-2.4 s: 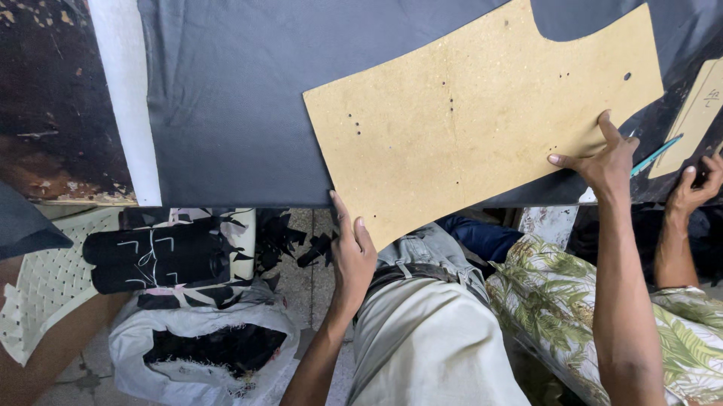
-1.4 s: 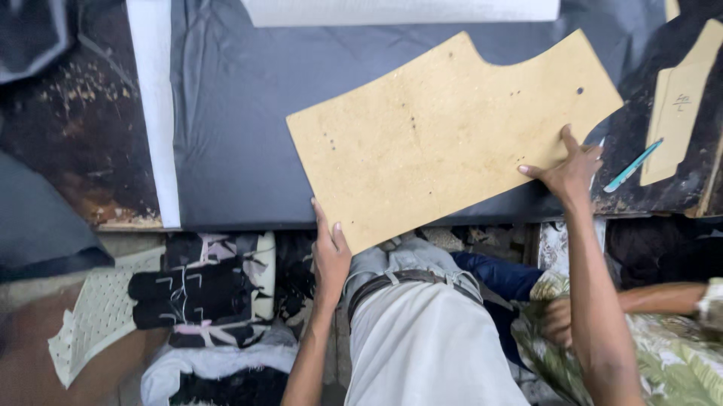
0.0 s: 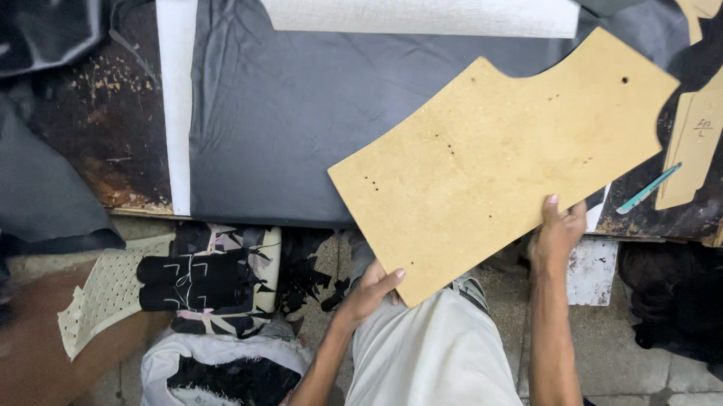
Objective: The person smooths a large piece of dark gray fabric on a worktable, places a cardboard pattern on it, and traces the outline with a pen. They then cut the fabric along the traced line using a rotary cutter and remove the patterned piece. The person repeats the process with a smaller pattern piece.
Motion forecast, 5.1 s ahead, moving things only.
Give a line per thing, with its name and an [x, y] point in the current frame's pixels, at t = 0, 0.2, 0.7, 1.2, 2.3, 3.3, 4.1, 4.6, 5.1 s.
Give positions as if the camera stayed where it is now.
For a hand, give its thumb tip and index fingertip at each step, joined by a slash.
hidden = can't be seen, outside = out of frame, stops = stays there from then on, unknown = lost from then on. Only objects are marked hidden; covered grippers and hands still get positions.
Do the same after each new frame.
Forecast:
large tan cardboard pattern: [497, 169] [529, 151] [583, 106] [537, 101] hidden [417, 149] [293, 152] [228, 186] [310, 95]
left hand: [402, 271]/[407, 256] [389, 257]/[395, 246] [277, 215]/[243, 188] [279, 210]/[230, 182] [245, 175]/[225, 151] [280, 191]/[270, 167] [184, 216]/[167, 204] [221, 248]/[222, 238] [287, 188]/[270, 159]
right hand: [551, 196]/[567, 182] [607, 183]/[627, 157] [708, 115]/[712, 102] [661, 46]/[660, 36] unknown

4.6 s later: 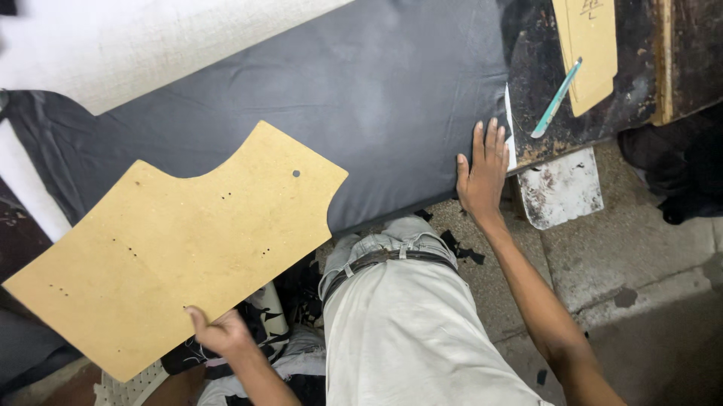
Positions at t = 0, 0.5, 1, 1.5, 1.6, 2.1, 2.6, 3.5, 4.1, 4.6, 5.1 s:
large tan cardboard pattern: [175, 248] [183, 145] outside hidden hidden hidden hidden hidden hidden hidden hidden
large dark gray leather-like fabric: [316, 107] [316, 107] [316, 107] [316, 107] [198, 196] [170, 198] [228, 116] [229, 161] [257, 172] [267, 178] [282, 166]
left hand: [186, 309]/[188, 298] [185, 252]/[167, 226] [152, 48]/[147, 34] [143, 264]/[108, 255] [149, 264]/[114, 262] [98, 254]/[95, 262] [14, 89]/outside [142, 247]/[150, 247] [135, 240]/[134, 259] [141, 254]/[141, 253] [138, 251]/[133, 268]
right hand: [461, 154]/[480, 123] [455, 159]/[464, 133] [473, 167]/[479, 149] [496, 175]/[525, 153] [498, 170]/[528, 144] [515, 125]/[513, 129] outside [468, 141]/[477, 145] [483, 149]/[513, 139] [488, 155]/[502, 154] [494, 141]/[508, 150]

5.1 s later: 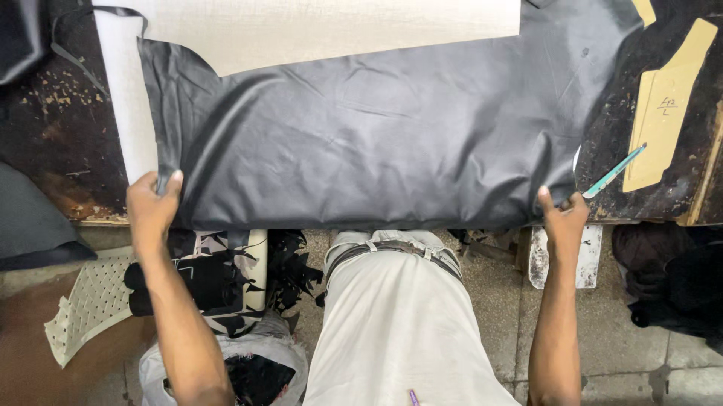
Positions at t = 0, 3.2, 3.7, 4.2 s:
large dark gray leather-like fabric: [373, 141] [346, 130] stops
right hand: [542, 191]/[551, 202] [357, 176]/[343, 149] unknown

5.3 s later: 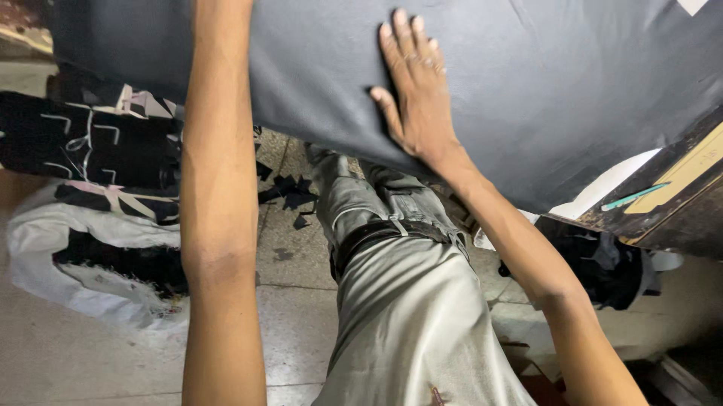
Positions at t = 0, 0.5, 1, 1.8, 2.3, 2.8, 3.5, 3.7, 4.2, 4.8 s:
thin silver marking pen: hidden hidden hidden hidden [579, 124] [437, 70] [430, 80] [429, 80] [425, 82] [423, 84]
right hand: [371, 87]/[388, 29] [387, 89]/[398, 37] [599, 201]/[610, 195] [595, 176]/[620, 175] [559, 121]/[555, 125] [414, 62]/[421, 62] [406, 66]/[411, 70] [404, 66]/[410, 68] [401, 67]/[407, 70] [399, 70]/[405, 73]

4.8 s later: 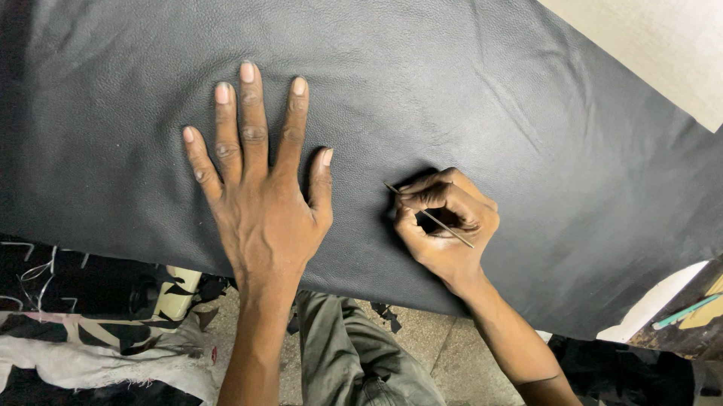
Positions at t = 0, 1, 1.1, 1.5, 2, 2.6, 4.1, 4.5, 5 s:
thin silver marking pen: [429, 215] [432, 209] [436, 207] [427, 206] [450, 198] [447, 197] [486, 180] [638, 301] [657, 279]
left hand: [328, 150]/[298, 88] [336, 166]/[333, 107] [349, 186]/[358, 132] [364, 199]/[372, 150] [358, 210]/[383, 180] [364, 212]/[383, 170] [412, 189]/[375, 132] [527, 301]/[557, 258] [543, 283]/[580, 256]
right hand: [401, 200]/[408, 205] [404, 194]/[412, 198] [408, 190]/[416, 194] [399, 192]/[405, 193] [425, 181]/[431, 178] [425, 179]/[430, 181] [462, 167]/[464, 159] [628, 288]/[603, 277] [635, 278]/[643, 284]

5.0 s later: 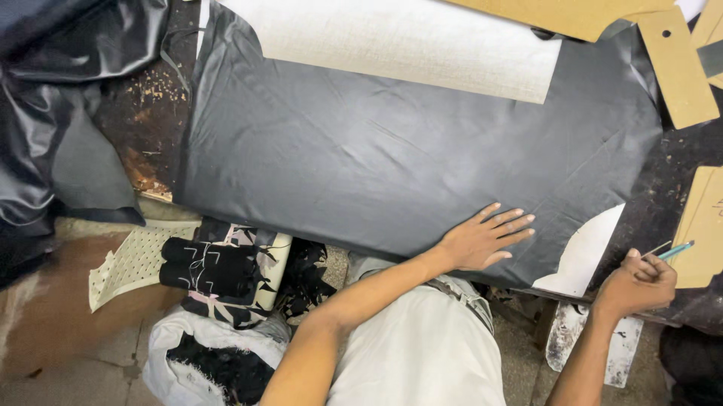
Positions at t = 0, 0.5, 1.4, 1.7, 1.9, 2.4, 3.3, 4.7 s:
large tan cardboard pattern: [554, 11] [554, 11] outside [506, 59] [423, 137] [436, 168] [409, 174] [423, 168]
thin silver marking pen: [653, 251] [645, 226] [653, 229] stops
left hand: [508, 257]/[532, 228] [516, 245]/[537, 218] outside [365, 138]/[371, 121] [368, 197]/[368, 188] [289, 209]/[293, 205] [277, 200]/[272, 199] [269, 183]/[263, 157]
right hand: [634, 254]/[642, 258] [635, 239]/[640, 233] [503, 211]/[522, 186] [561, 206]/[593, 179] [593, 225]/[596, 206] [540, 253]/[551, 245] [518, 264]/[529, 261] [546, 260]/[564, 247]

